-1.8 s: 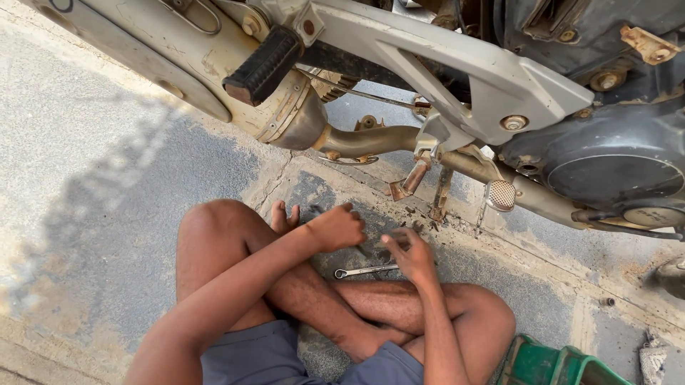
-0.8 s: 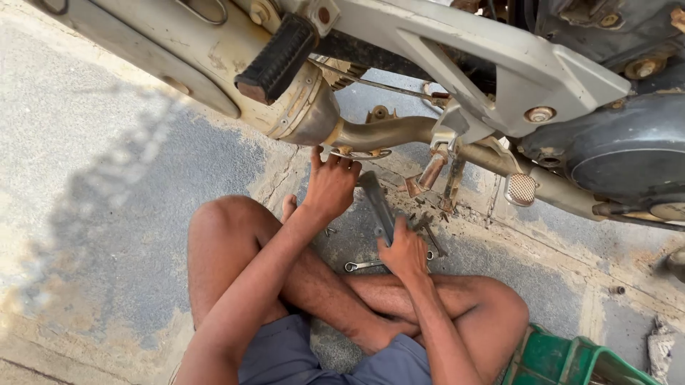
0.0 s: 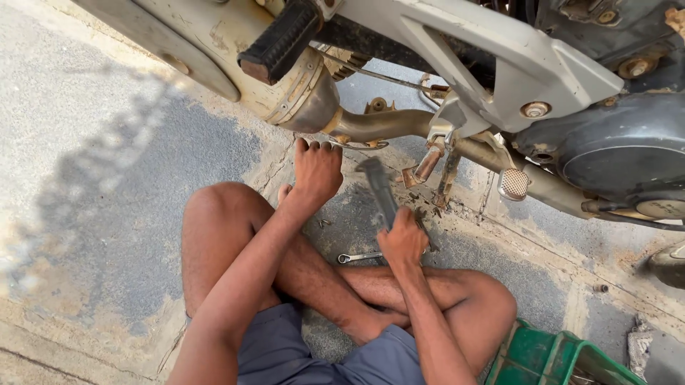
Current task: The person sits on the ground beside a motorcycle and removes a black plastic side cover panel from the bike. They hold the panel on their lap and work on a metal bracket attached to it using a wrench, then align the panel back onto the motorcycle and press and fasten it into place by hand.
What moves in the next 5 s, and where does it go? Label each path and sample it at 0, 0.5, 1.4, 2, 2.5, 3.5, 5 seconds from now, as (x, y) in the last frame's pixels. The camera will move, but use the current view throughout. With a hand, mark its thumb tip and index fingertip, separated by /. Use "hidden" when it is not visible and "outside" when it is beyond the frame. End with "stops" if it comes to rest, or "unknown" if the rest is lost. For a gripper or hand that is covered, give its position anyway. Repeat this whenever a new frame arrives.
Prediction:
black plastic cover panel: (382, 196) (371, 201) (380, 193) (370, 196) (372, 195) (366, 200) (379, 189)
dark open-end wrench: (409, 228) (409, 228) (409, 228) (409, 228) (409, 228) (409, 228) (415, 192)
left hand: (328, 167)/(331, 160) (364, 169)/(350, 173) (356, 178)/(351, 163) (373, 187)/(370, 179) (362, 218)/(369, 183) (349, 216)/(345, 201) (364, 214)/(356, 197)
right hand: (386, 230)/(397, 220) (382, 231)/(393, 218) (435, 217)/(435, 219) (417, 217)/(423, 219) (417, 231)/(423, 231) (404, 228)/(415, 238) (393, 196)/(410, 199)

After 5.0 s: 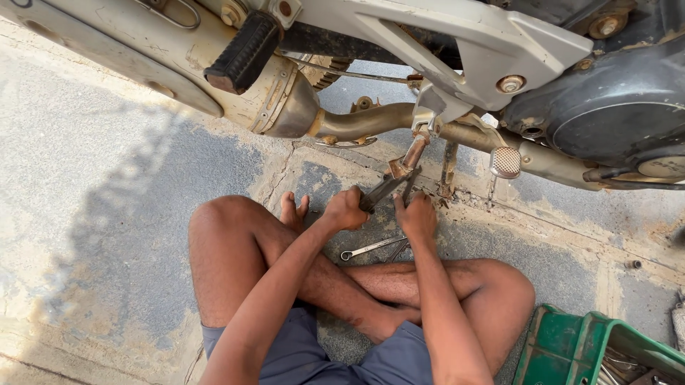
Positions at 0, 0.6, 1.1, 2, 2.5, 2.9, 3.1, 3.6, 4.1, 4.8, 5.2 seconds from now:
black plastic cover panel: (380, 191) (353, 175) (364, 181) (367, 195) (363, 195) (357, 196) (366, 194) (359, 190) (361, 190) (362, 192) (370, 197)
dark open-end wrench: (409, 189) (403, 202) (410, 249) (391, 252) (386, 246) (383, 249) (382, 245) (385, 251) (396, 252) stops
left hand: (368, 218)/(359, 202) (342, 164)/(358, 171) (347, 182)/(366, 194) (354, 206)/(371, 216) (357, 212)/(367, 212) (351, 210)/(362, 211) (358, 209)/(363, 206) (352, 208)/(364, 206) (351, 207)/(369, 208) (346, 204)/(371, 203) (348, 205)/(376, 214)
right hand: (396, 197)/(414, 198) (397, 210)/(410, 212) (406, 235)/(401, 229) (389, 249)/(390, 245) (384, 245)/(386, 245) (380, 250)/(381, 252) (381, 246)/(381, 247) (383, 253)/(378, 257) (390, 252)/(393, 245) (395, 255)/(396, 237) (390, 263)/(393, 241)

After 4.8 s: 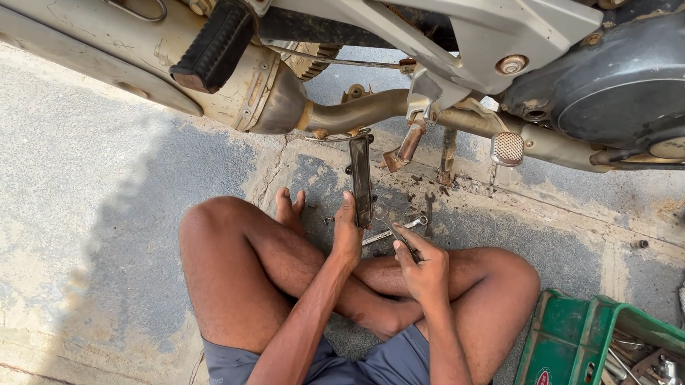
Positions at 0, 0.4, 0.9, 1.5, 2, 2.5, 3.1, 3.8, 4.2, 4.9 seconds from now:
black plastic cover panel: (361, 180) (370, 184) (378, 188) (371, 187) (372, 188) (373, 190) (385, 192) (379, 196) (390, 197) (372, 194)
dark open-end wrench: (401, 241) (396, 241) (396, 241) (389, 243) (389, 245) (386, 245) (384, 245) (389, 242) (388, 244) (378, 247)
left hand: (345, 192)/(371, 190) (348, 193)/(376, 201) (355, 194)/(379, 211) (351, 194)/(376, 205) (352, 193)/(376, 204) (353, 194)/(373, 211) (360, 196)/(380, 200) (355, 197)/(372, 217) (362, 196)/(382, 210) (351, 194)/(373, 204)
right hand: (396, 243)/(397, 224) (391, 250)/(394, 228) (394, 248)/(396, 229) (386, 250)/(388, 232) (385, 250)/(387, 234) (384, 252)/(383, 235) (384, 252)/(383, 232) (393, 251)/(394, 238) (391, 250)/(395, 240) (388, 251)/(385, 265)

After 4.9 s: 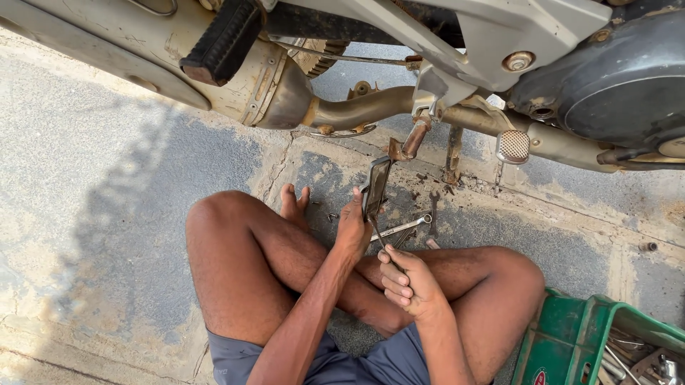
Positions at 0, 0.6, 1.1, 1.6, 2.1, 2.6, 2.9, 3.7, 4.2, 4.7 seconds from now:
black plastic cover panel: (376, 189) (377, 188) (386, 186) (380, 186) (390, 186) (409, 199) (373, 182) (392, 182) (393, 184) (401, 196)
dark open-end wrench: (381, 242) (385, 242) (390, 234) (395, 231) (401, 232) (395, 242) (411, 232) (419, 216) (437, 209) (429, 211)
left hand: (355, 189)/(377, 199) (358, 188)/(379, 196) (363, 189)/(380, 204) (364, 193)/(378, 206) (372, 194)/(385, 203) (379, 194)/(391, 206) (352, 188)/(365, 195) (386, 202)/(371, 183) (383, 197)/(385, 202) (385, 196)/(398, 210)
right hand: (391, 246)/(388, 260) (392, 245)/(388, 260) (391, 238)/(384, 254) (397, 231)/(390, 248) (401, 234)/(399, 242) (395, 248)/(398, 253) (410, 231)/(410, 234) (416, 225)/(407, 223) (435, 220)/(428, 212) (426, 222)/(435, 209)

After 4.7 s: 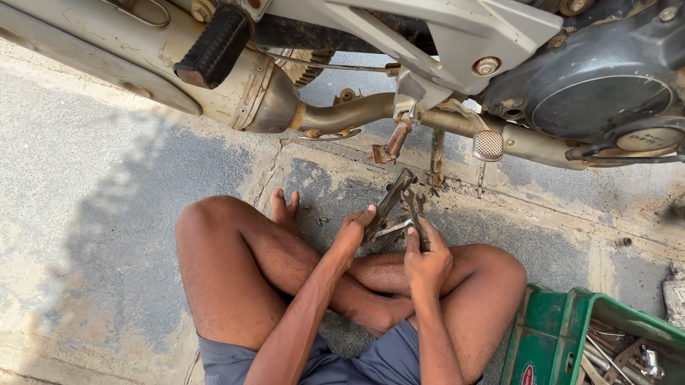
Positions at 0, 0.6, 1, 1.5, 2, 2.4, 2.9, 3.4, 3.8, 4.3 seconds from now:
black plastic cover panel: (389, 204) (386, 199) (379, 193) (365, 187) (351, 179) (347, 180) (351, 180) (374, 196) (399, 215) (400, 213)
dark open-end wrench: (415, 218) (399, 219) (386, 224) (380, 233) (375, 242) (376, 246) (368, 249) (381, 229) (415, 213) (429, 209)
left hand: (372, 205)/(386, 218) (370, 202)/(383, 218) (365, 200)/(385, 205) (350, 194)/(374, 199) (336, 190)/(361, 190) (333, 190)/(357, 186) (337, 195)/(359, 191) (360, 209)/(382, 209) (388, 225)/(400, 224) (390, 225)/(398, 223)
right hand: (412, 230)/(421, 217) (398, 233)/(405, 215) (384, 237)/(388, 218) (379, 243)/(380, 223) (372, 250)/(373, 229) (372, 252)/(372, 232) (366, 255)/(368, 235) (380, 237)/(382, 221) (414, 218)/(420, 205) (427, 215)/(431, 203)

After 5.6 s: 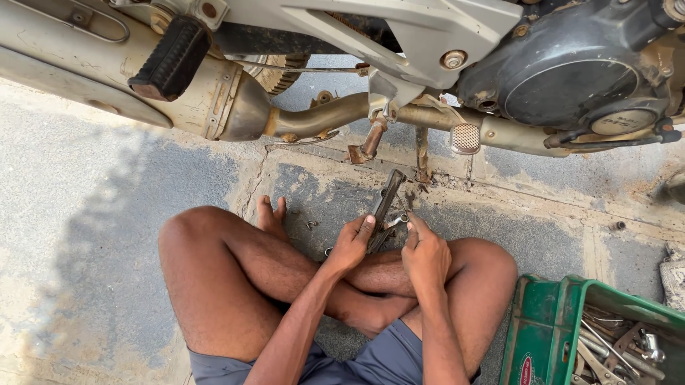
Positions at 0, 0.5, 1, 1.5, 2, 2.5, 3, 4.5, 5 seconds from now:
black plastic cover panel: (383, 205) (377, 205) (372, 202) (367, 201) (371, 200) (366, 196) (353, 197) (377, 202) (374, 198)
dark open-end wrench: (409, 221) (396, 223) (381, 234) (375, 235) (371, 246) (367, 246) (364, 247) (362, 253) (365, 255)
left hand: (373, 217)/(378, 227) (368, 215)/(369, 211) (362, 211)/(364, 211) (355, 210)/(360, 209) (359, 210)/(360, 207) (352, 206)/(358, 202) (342, 205)/(347, 199) (362, 212)/(368, 204) (356, 212)/(357, 210)
right hand: (412, 226)/(411, 212) (402, 234)/(400, 220) (393, 247)/(388, 233) (392, 253)/(382, 235) (380, 267)/(379, 243) (374, 265)/(373, 246) (373, 269)/(373, 245) (368, 268)/(366, 252) (370, 273)/(367, 259)

